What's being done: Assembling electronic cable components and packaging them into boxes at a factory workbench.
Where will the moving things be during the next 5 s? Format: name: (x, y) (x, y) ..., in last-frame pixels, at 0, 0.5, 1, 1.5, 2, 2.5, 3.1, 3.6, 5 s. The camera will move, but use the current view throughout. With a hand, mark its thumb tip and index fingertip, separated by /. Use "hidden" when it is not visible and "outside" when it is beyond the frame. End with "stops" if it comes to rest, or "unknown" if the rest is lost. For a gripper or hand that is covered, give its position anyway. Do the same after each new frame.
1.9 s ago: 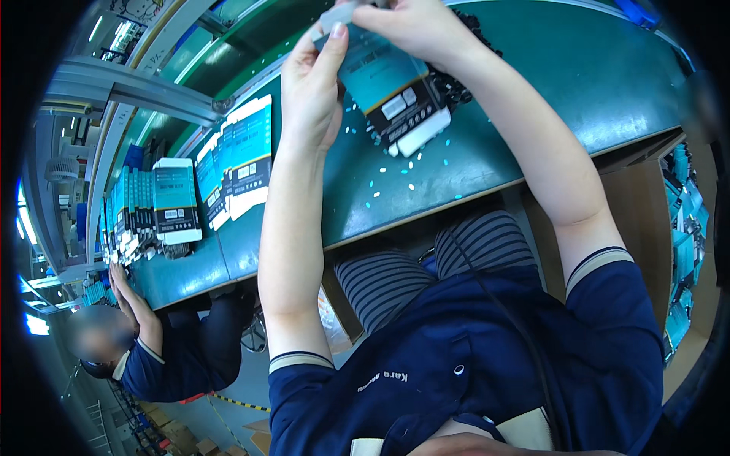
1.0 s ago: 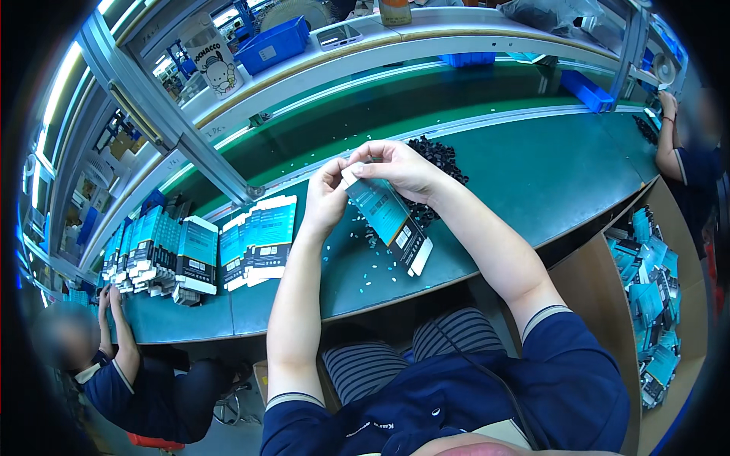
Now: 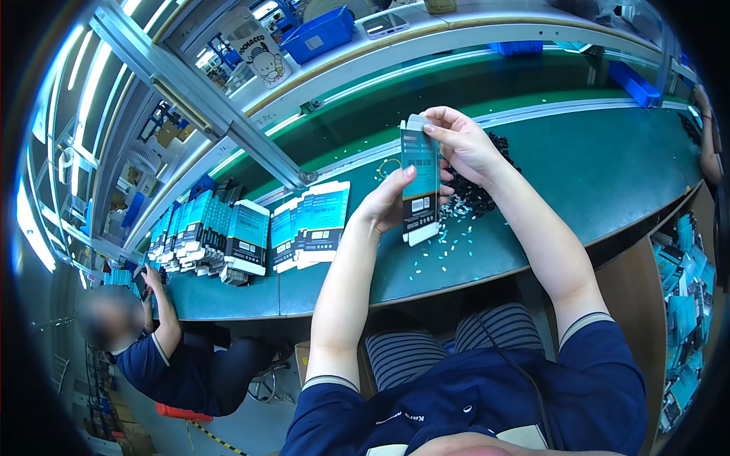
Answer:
teal and black packaging box: (420, 180) (375, 158) (405, 166) (421, 190) (423, 202) (421, 200) (430, 147) (536, 139) (542, 138)
teal and black packaging box: (322, 222) (322, 222) (322, 222) (322, 222) (322, 222) (322, 222) (322, 222) (330, 225) (431, 190)
left hand: (411, 163)/(442, 164) (349, 142)/(390, 130) (379, 141)/(394, 137) (382, 149)/(390, 152) (389, 152)/(390, 152) (387, 156)/(379, 155) (332, 148)/(330, 160) (351, 217)/(318, 202) (423, 161)/(426, 151)
right hand: (428, 126)/(421, 116) (402, 156)/(411, 185) (413, 140)/(418, 119) (422, 129)/(423, 134) (417, 142)/(420, 142) (415, 143)/(421, 142) (440, 144)/(432, 133) (532, 124)/(530, 111) (430, 139)/(426, 134)

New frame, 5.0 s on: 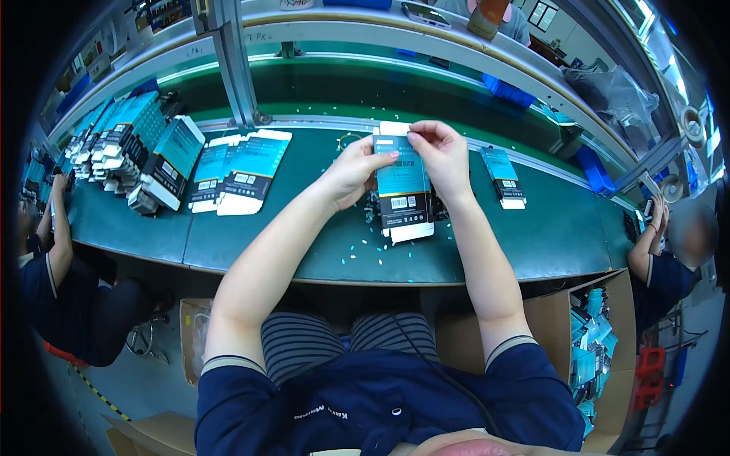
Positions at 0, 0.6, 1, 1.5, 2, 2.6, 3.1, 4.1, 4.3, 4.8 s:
teal and black packaging box: (403, 182) (396, 182) (400, 181) (409, 204) (422, 210) (431, 185) (383, 139) (394, 175) (391, 184) (393, 192)
left hand: (396, 153)/(400, 144) (399, 163)/(406, 150) (402, 165)/(409, 149) (384, 153)/(388, 149) (387, 168)/(385, 158) (372, 130)/(390, 146) (353, 118)/(380, 119) (370, 129)/(371, 126) (364, 131)/(368, 135) (366, 137)/(357, 133)
right hand: (409, 135)/(408, 129) (412, 136)/(423, 124) (418, 133)/(418, 121) (395, 150)/(392, 140) (382, 157)/(379, 150) (426, 128)/(421, 122) (406, 133)/(390, 153) (405, 130)/(406, 128) (410, 129)/(403, 135) (401, 136)/(401, 137)

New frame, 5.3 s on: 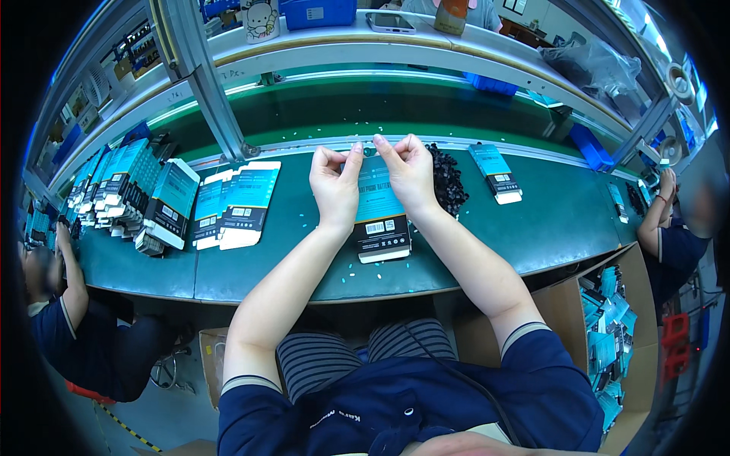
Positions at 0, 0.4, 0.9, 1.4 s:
teal and black packaging box: (380, 205) (439, 141) (516, 179) (508, 170)
teal and black packaging box: (249, 204) (249, 204) (262, 197) (285, 193)
left hand: (356, 149)/(347, 157) (296, 130)/(286, 135) (282, 196)/(255, 173) (290, 169)/(268, 145)
right hand: (378, 141)/(392, 152) (454, 134)/(445, 128) (471, 149)/(475, 138) (454, 159)/(461, 154)

